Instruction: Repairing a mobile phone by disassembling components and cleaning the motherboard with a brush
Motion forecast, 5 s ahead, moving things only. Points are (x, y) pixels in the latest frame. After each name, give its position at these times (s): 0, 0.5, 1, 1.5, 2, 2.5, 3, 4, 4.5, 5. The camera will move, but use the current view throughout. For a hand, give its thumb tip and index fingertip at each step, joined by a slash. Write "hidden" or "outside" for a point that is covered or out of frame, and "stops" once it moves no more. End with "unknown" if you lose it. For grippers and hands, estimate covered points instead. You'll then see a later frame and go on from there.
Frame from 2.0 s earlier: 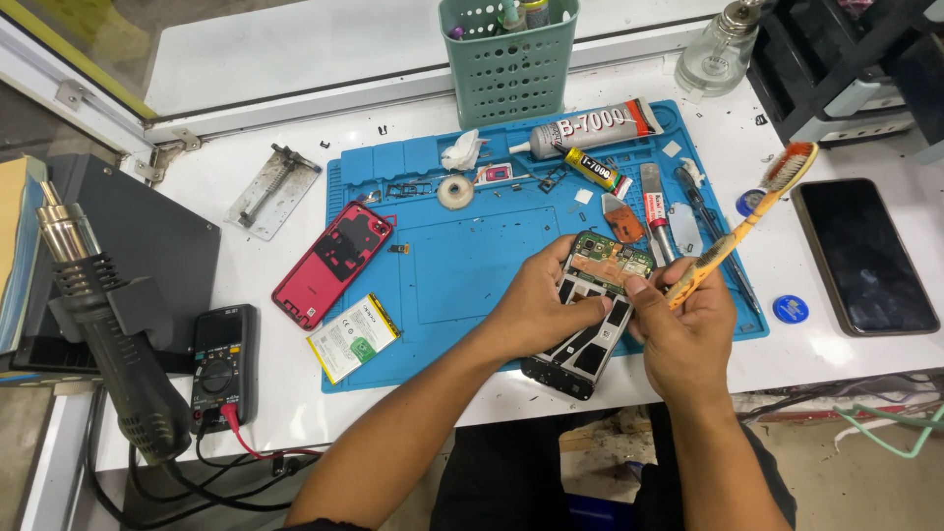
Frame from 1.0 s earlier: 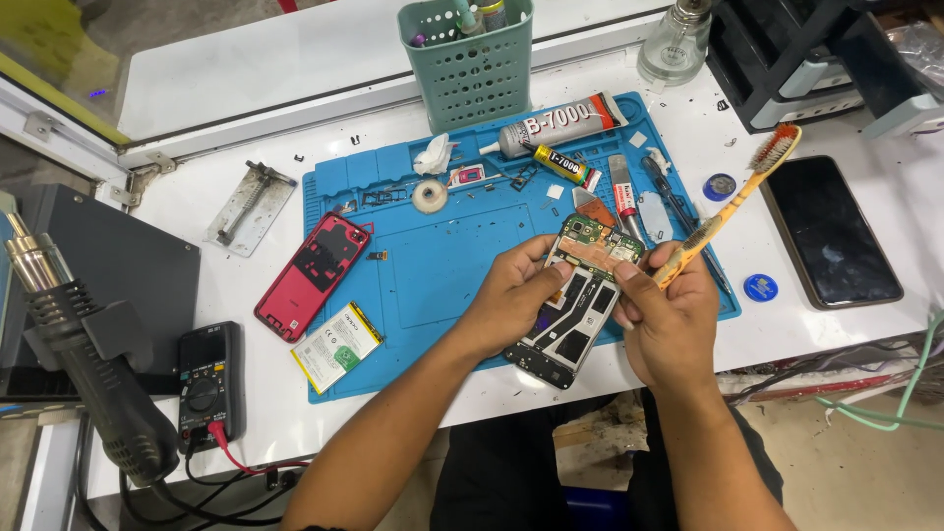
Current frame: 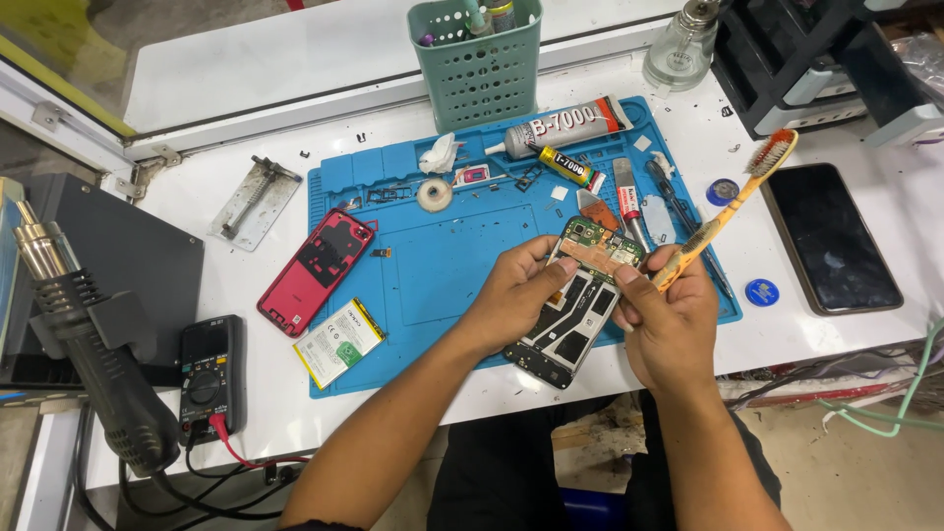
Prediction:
opened phone with exposed motherboard: (575, 302) (575, 303) (584, 298) (591, 301) (604, 306) (609, 310) (605, 301) (586, 313) stops
orange toothbrush: (726, 214) (722, 212) (734, 212) (740, 210) (740, 208) (740, 204) (759, 213) (718, 213) stops
left hand: (575, 264)/(592, 252) (577, 267)/(592, 250) (594, 296)/(599, 237) (601, 315)/(605, 230) (607, 349)/(612, 246) (610, 353)/(620, 252) (600, 309)/(617, 263) (581, 290)/(607, 284) stops
right hand: (621, 270)/(647, 265) (622, 269)/(646, 263) (633, 264)/(653, 257) (640, 260)/(656, 253) (643, 259)/(659, 251) (646, 263)/(663, 251) (658, 259)/(676, 255) (632, 306)/(648, 279) (623, 322)/(653, 296) (621, 320)/(654, 295)

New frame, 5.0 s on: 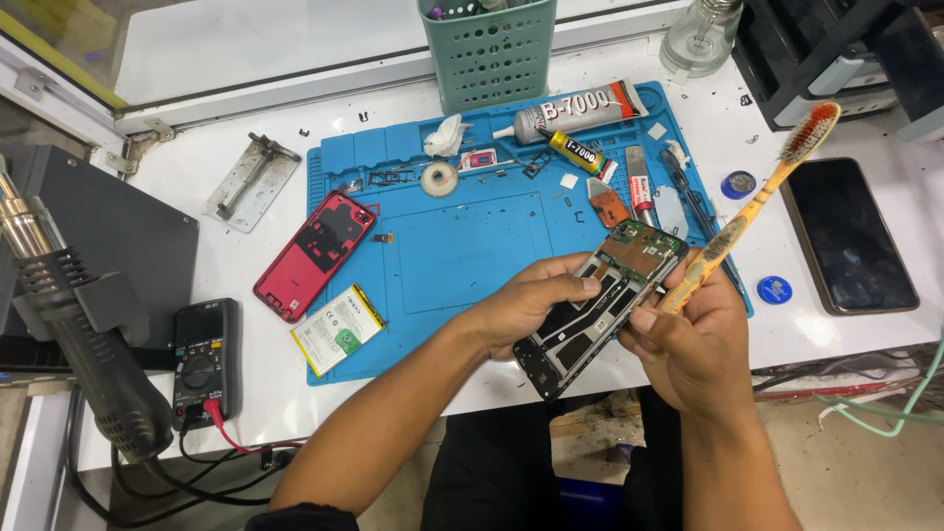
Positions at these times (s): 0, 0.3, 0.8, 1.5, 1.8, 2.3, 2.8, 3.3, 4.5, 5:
opened phone with exposed motherboard: (599, 307) (599, 307) (599, 308) (601, 311) (602, 311) (602, 311) (602, 311) (602, 311) (591, 289) (590, 291)
orange toothbrush: (749, 211) (750, 213) (752, 212) (766, 211) (770, 211) (767, 210) (768, 210) (763, 208) (714, 209) (710, 208)
left hand: (594, 284)/(619, 282) (594, 285)/(619, 283) (595, 285)/(620, 281) (599, 286)/(620, 287) (601, 287)/(618, 293) (598, 286)/(621, 290) (599, 287)/(620, 292) (597, 284)/(619, 286) (577, 249)/(599, 255) (578, 249)/(600, 254)
right hand: (634, 316)/(669, 290) (635, 316)/(670, 291) (637, 314)/(670, 290) (649, 310)/(673, 295) (647, 308)/(671, 294) (648, 308)/(670, 293) (647, 309)/(670, 295) (648, 305)/(668, 291) (617, 291)/(639, 268) (618, 291)/(639, 269)

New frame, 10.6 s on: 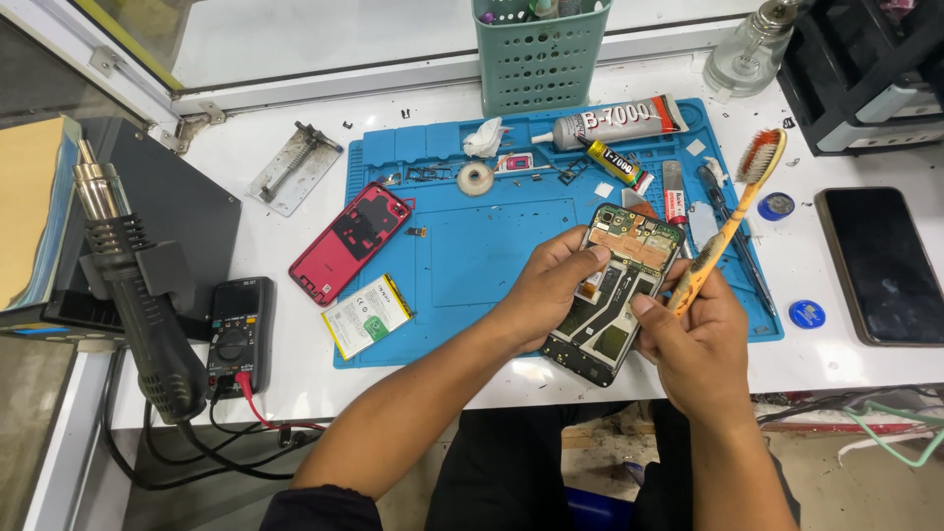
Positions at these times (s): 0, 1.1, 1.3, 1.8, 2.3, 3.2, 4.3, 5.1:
opened phone with exposed motherboard: (614, 295) (616, 298) (618, 297) (615, 296) (615, 293) (662, 272) (663, 271) (685, 263)
orange toothbrush: (729, 229) (736, 225) (736, 226) (733, 227) (729, 226) (804, 218) (808, 213) (837, 205)
white and yellow phone battery: (367, 316) (367, 316) (367, 316) (367, 316) (367, 316) (380, 310) (372, 308) (548, 274)
left hand: (607, 250)/(625, 257) (610, 255)/(634, 265) (610, 255)/(631, 267) (615, 252)/(630, 269) (612, 250)/(628, 262) (415, 327)/(383, 280) (384, 343)/(361, 290) (587, 257)/(546, 248)
right hand: (639, 299)/(659, 284) (641, 300)/(663, 283) (642, 300)/(663, 283) (638, 299)/(659, 284) (641, 298)/(657, 285) (700, 273)/(723, 264) (701, 275)/(710, 259) (723, 268)/(747, 259)

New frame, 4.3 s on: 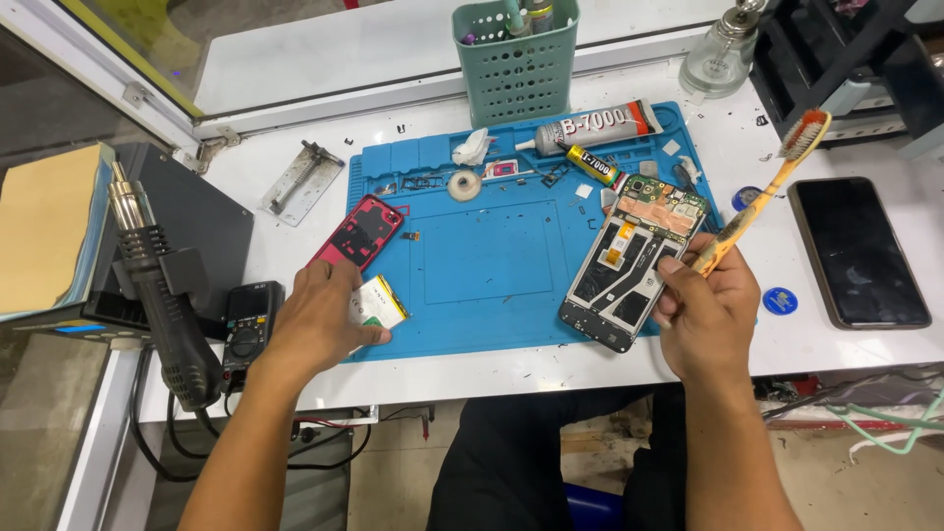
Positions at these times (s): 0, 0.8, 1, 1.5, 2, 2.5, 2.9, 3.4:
opened phone with exposed motherboard: (633, 263) (653, 255) (655, 254) (657, 254) (661, 251) (660, 253) (652, 258) (652, 259)
orange toothbrush: (760, 202) (786, 193) (787, 193) (790, 197) (792, 197) (790, 198) (780, 199) (776, 201)
white and yellow phone battery: (369, 307) (516, 264) (516, 263) (504, 258) (507, 264) (466, 264) (450, 286) (384, 312)
left hand: (379, 337)/(358, 290) (552, 248)/(519, 244) (549, 247)/(516, 247) (522, 250)/(521, 222) (518, 262)/(533, 233) (480, 292)/(482, 223) (497, 314)/(451, 222) (419, 335)/(393, 263)
right hand: (667, 264)/(676, 249) (689, 257)/(709, 248) (690, 256)/(710, 246) (691, 255)/(713, 244) (696, 253)/(719, 245) (694, 254)/(717, 245) (686, 256)/(706, 249) (684, 257)/(704, 249)

